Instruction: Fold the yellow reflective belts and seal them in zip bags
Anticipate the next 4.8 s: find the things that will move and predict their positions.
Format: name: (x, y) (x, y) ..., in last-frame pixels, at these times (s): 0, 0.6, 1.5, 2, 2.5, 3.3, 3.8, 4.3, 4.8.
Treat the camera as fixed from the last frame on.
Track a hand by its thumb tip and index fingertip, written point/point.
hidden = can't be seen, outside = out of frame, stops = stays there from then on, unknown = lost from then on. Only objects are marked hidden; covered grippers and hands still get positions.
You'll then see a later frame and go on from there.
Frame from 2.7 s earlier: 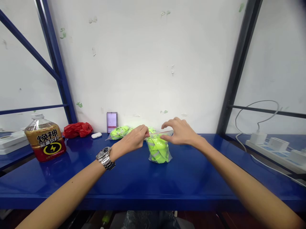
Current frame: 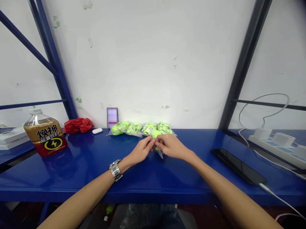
yellow reflective belt with black buckle: (157, 137) (157, 139) (154, 144) (153, 144) (146, 139) (141, 142) (144, 141) (148, 143) (144, 138)
clear plastic zip bag: (157, 141) (157, 141) (155, 143) (156, 142) (166, 133) (181, 138) (183, 133) (188, 136) (188, 136)
left hand: (155, 141)/(154, 147) (149, 143)/(146, 148) (147, 144)/(142, 149) (148, 142)/(146, 141) (139, 141)/(138, 136) (141, 152)/(141, 140) (139, 145)/(140, 137) (141, 127)/(140, 134) (121, 125)/(123, 126)
right hand: (158, 144)/(159, 148) (163, 141)/(165, 143) (162, 139)/(167, 142) (164, 140)/(169, 144) (178, 130)/(180, 134) (180, 144)/(178, 136) (185, 137)/(182, 125) (152, 145)/(151, 127) (173, 136)/(172, 127)

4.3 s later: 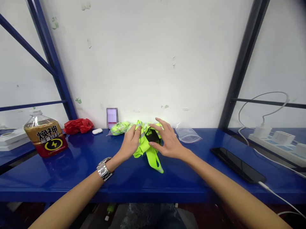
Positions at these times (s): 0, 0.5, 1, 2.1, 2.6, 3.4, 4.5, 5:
yellow reflective belt with black buckle: (147, 142) (143, 138) (166, 144) (150, 121) (153, 131) stops
left hand: (140, 127)/(140, 134) (121, 125)/(122, 127) (129, 132)/(125, 125) (140, 122)/(140, 115) (154, 155)/(156, 138) (153, 151)/(155, 136) (145, 144)/(143, 129) (149, 148)/(149, 133)
right hand: (151, 145)/(150, 127) (172, 136)/(171, 126) (179, 122)/(183, 120) (156, 124)/(159, 114) (157, 152)/(156, 142) (160, 149)/(156, 147) (169, 140)/(166, 128) (166, 145)/(160, 133)

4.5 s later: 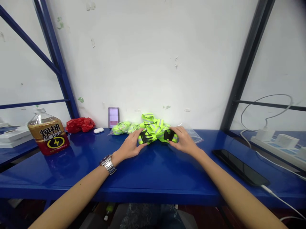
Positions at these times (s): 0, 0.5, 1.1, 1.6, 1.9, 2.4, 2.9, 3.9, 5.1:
left hand: (146, 144)/(145, 129) (151, 148)/(151, 133) (153, 156)/(153, 135) (154, 159)/(154, 133) (154, 153)/(151, 131) (160, 144)/(162, 144) (156, 126)/(157, 126) (151, 122)/(152, 122) (155, 128)/(156, 128)
right hand: (170, 140)/(167, 128) (167, 146)/(161, 133) (166, 147)/(161, 137) (164, 149)/(158, 139) (164, 147)/(159, 136) (164, 141)/(163, 131) (162, 140)/(159, 129) (160, 131)/(154, 128) (163, 124)/(162, 121)

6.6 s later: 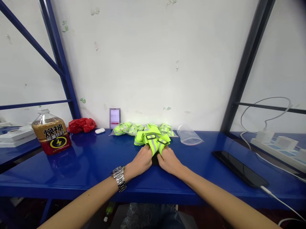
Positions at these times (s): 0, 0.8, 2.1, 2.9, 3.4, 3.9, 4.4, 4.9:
left hand: (151, 156)/(160, 149) (162, 158)/(167, 155) (154, 157)/(153, 156) (152, 158)/(153, 157) (151, 150)/(152, 149) (152, 152)/(151, 150) (155, 161)/(154, 151) (153, 153)/(152, 152)
right hand: (160, 154)/(157, 153) (153, 155)/(149, 158) (157, 167)/(154, 150) (157, 159)/(154, 153) (158, 152)/(161, 155) (159, 151)/(158, 154) (157, 158)/(156, 149) (158, 154)/(155, 149)

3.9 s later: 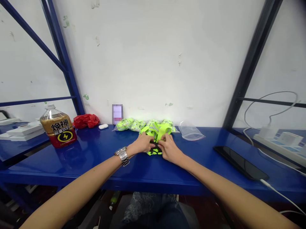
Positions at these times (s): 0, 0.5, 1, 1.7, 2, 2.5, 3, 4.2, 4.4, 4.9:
yellow reflective belt with black buckle: (155, 136) (155, 136) (155, 134) (157, 143) (158, 142) (157, 142) (157, 140) (157, 145) (154, 144) (154, 143)
left hand: (154, 146)/(153, 144) (157, 154)/(156, 145) (155, 147)/(154, 147) (153, 144)/(151, 145) (150, 142)/(154, 142) (153, 143)/(157, 141) (155, 157)/(158, 146) (151, 143)/(151, 144) (150, 143)/(155, 134) (152, 150)/(155, 139)
right hand: (160, 145)/(159, 148) (159, 151)/(158, 143) (160, 148)/(157, 143) (161, 142)/(163, 148) (160, 141)/(162, 145) (162, 148)/(163, 150) (161, 157)/(158, 145) (157, 140)/(161, 143) (157, 139)/(159, 135) (159, 155)/(156, 141)

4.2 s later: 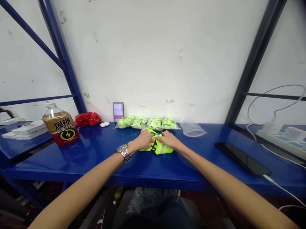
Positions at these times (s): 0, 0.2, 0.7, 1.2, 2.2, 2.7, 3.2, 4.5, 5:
yellow reflective belt with black buckle: (157, 142) (154, 142) (154, 140) (154, 139) (155, 145) (152, 146) (155, 141) (167, 124) (163, 126)
left hand: (151, 141)/(151, 141) (151, 140)/(155, 132) (153, 147)/(155, 136) (152, 146)/(153, 139) (146, 135)/(152, 136) (149, 134)/(151, 132) (153, 148)/(154, 139) (166, 129)/(163, 114) (169, 121)/(160, 114)
right hand: (157, 138)/(161, 140) (158, 136)/(159, 132) (159, 152)/(156, 138) (158, 146)/(157, 139) (158, 134)/(157, 136) (153, 152)/(154, 136) (157, 147)/(154, 136) (167, 128)/(170, 125) (162, 133)/(165, 122)

